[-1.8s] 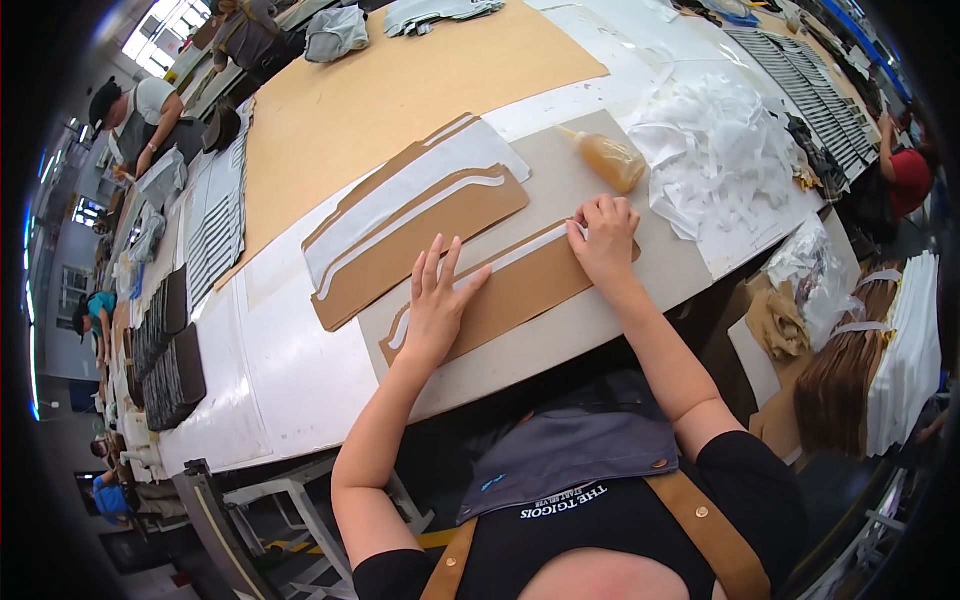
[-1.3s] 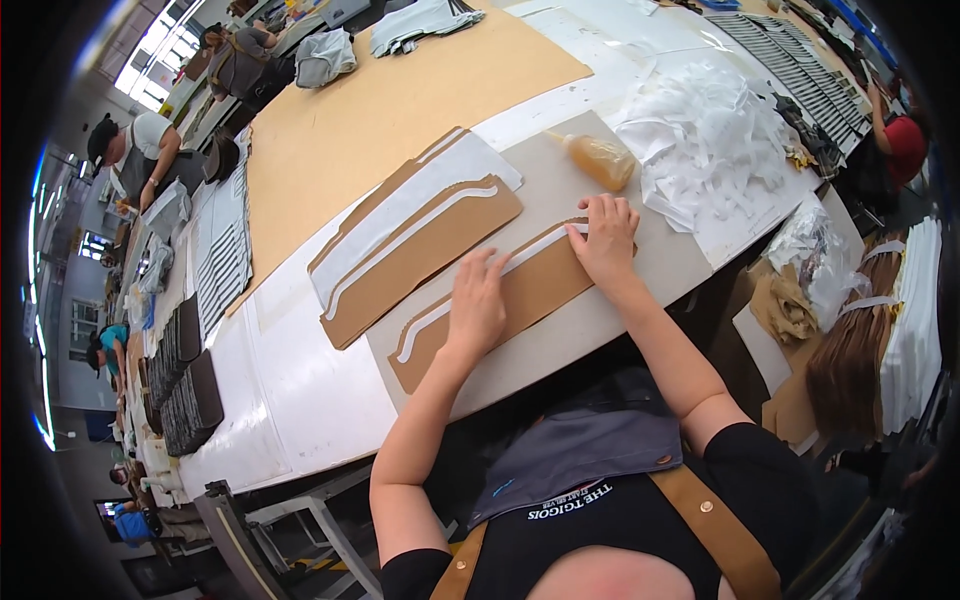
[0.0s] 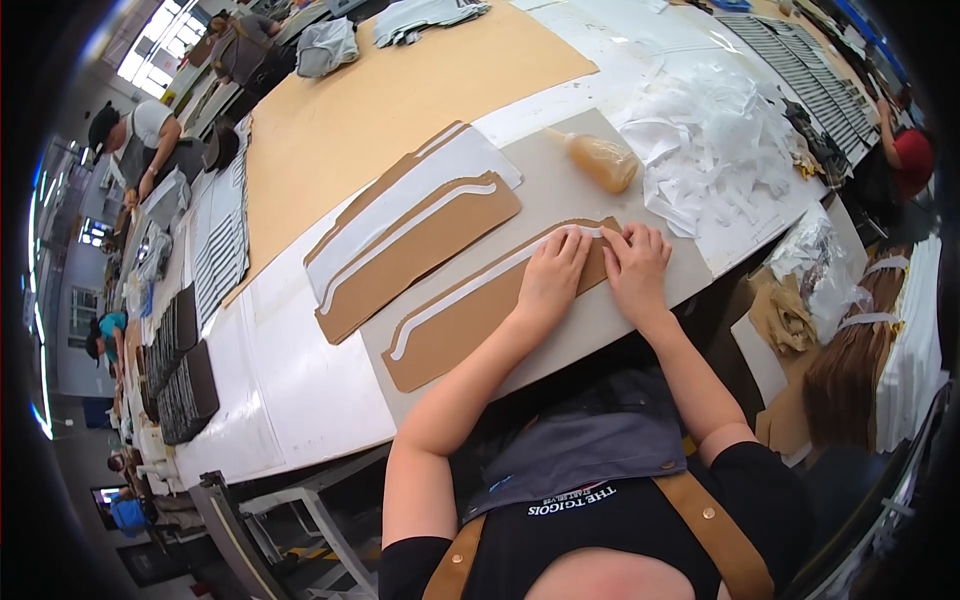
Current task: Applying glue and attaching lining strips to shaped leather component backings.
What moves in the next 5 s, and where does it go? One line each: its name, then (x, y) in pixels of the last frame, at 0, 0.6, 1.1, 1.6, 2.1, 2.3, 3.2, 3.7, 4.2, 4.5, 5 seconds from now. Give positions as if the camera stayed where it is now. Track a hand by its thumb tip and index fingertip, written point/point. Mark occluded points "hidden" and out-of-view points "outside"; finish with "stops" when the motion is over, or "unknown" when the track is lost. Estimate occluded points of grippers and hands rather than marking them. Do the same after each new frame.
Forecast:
left hand: (573, 265)/(584, 232) (508, 330)/(470, 292) (483, 342)/(447, 308) (466, 361)/(425, 334) (450, 377)/(409, 353) (450, 371)/(409, 349) (481, 341)/(444, 303) (478, 357)/(451, 316) (471, 351)/(461, 342) (467, 349)/(462, 341) (465, 346)/(462, 341)
right hand: (608, 250)/(606, 230) (558, 274)/(550, 249) (487, 319)/(470, 298) (456, 335)/(430, 323) (448, 347)/(416, 338) (445, 349)/(416, 339) (504, 328)/(490, 265) (566, 304)/(554, 281) (612, 246)/(623, 234) (622, 236)/(632, 231) (617, 230)/(627, 227)

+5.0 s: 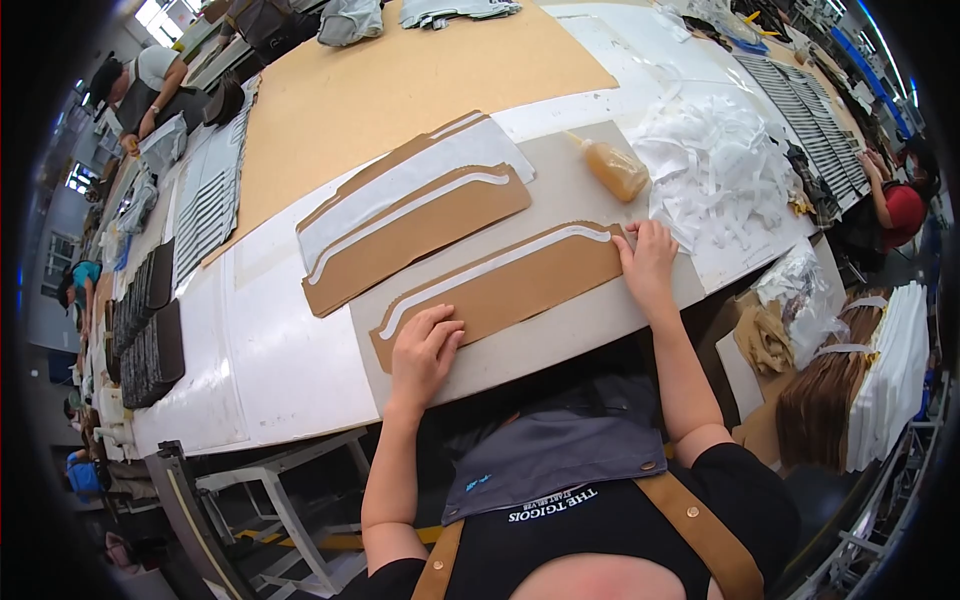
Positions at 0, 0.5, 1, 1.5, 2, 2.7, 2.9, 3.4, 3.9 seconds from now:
tan shaped leather panel: (507, 289) (506, 290) (506, 289) (507, 287) (465, 251) (419, 231) stops
curved white lining strip: (495, 261) (494, 261) (494, 261) (496, 262) (454, 215) (401, 209) stops
amber glue squeeze bottle: (615, 169) (615, 169) (615, 169) (615, 169) (615, 169) (615, 165) (620, 165) (694, 256) (673, 261)
right hand: (619, 238)/(628, 236) (616, 237)/(625, 234) (618, 237)/(625, 230) (622, 228)/(627, 227) (580, 184)/(588, 173) (616, 174)/(650, 150) (619, 174)/(647, 161) (705, 257)/(721, 241) (674, 268)/(704, 246)

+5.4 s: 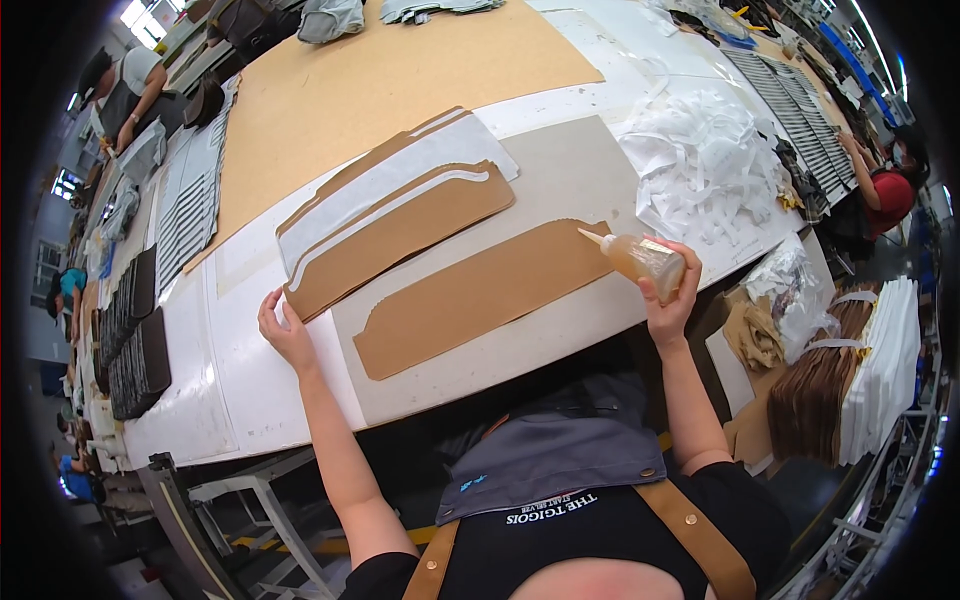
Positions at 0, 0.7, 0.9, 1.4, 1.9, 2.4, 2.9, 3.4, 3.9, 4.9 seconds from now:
amber glue squeeze bottle: (642, 262) (593, 263) (569, 270) (501, 294) (442, 315) (406, 331) (397, 348) (475, 224) (591, 182) (593, 178)
left hand: (285, 303)/(279, 290) (287, 303)/(283, 290) (287, 302)/(284, 289) (288, 301)/(284, 288) (287, 301)/(281, 286) (284, 301)/(278, 287) (283, 302)/(278, 288) (279, 302)/(274, 287) (279, 308)/(277, 295) (514, 311)/(522, 291)
right hand: (639, 275)/(669, 244) (594, 277)/(623, 241) (572, 285)/(601, 245) (512, 309)/(535, 262) (464, 328)/(477, 279) (436, 346)/(440, 294) (430, 364)/(429, 310) (528, 204)/(504, 195) (598, 188)/(628, 166) (702, 178)/(705, 175)

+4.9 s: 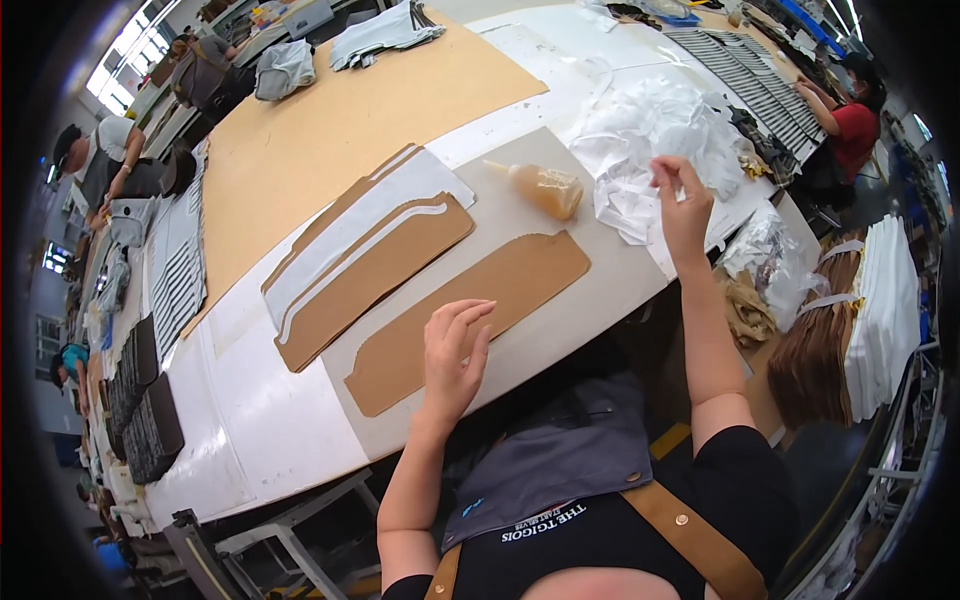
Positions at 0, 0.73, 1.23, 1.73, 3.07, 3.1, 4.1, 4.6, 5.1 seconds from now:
curved white lining strip: hidden (451, 314) (433, 318) (456, 342) (469, 340) (467, 340) (440, 299) (440, 300) (449, 293)
left hand: (487, 332)/(491, 312) (381, 353)/(376, 361) (357, 354)/(362, 355) (382, 363)/(379, 339) (416, 362)/(392, 345) (444, 350)/(425, 329) (411, 310)/(399, 301) (411, 312)/(401, 303) (423, 314)/(448, 296)
right hand: (654, 168)/(656, 164) (512, 281)/(516, 281) (498, 287)/(501, 281) (515, 313)/(506, 312) (485, 323)/(493, 317) (483, 323)/(491, 317) (464, 276)/(467, 273) (465, 278)/(466, 275) (489, 264)/(489, 247)

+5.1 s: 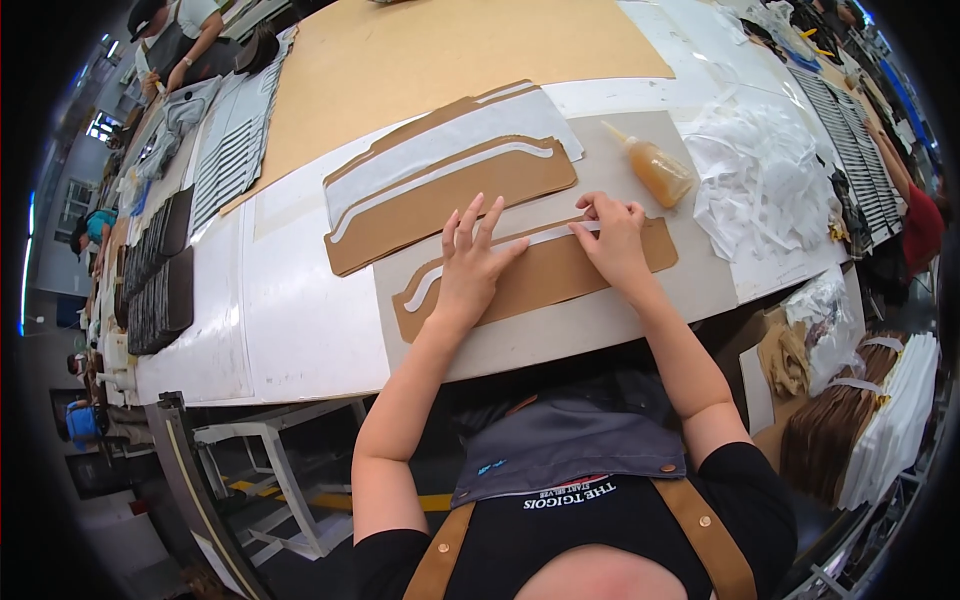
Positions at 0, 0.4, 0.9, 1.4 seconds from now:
curved white lining strip: (528, 240) (542, 237) (542, 236) (559, 229)
left hand: (494, 254)/(526, 243) (486, 255)/(521, 246) (482, 255)/(520, 245) (526, 253)/(551, 220)
right hand: (576, 225)/(582, 208) (616, 219)/(618, 200) (616, 218)/(616, 199) (622, 218)/(631, 190)

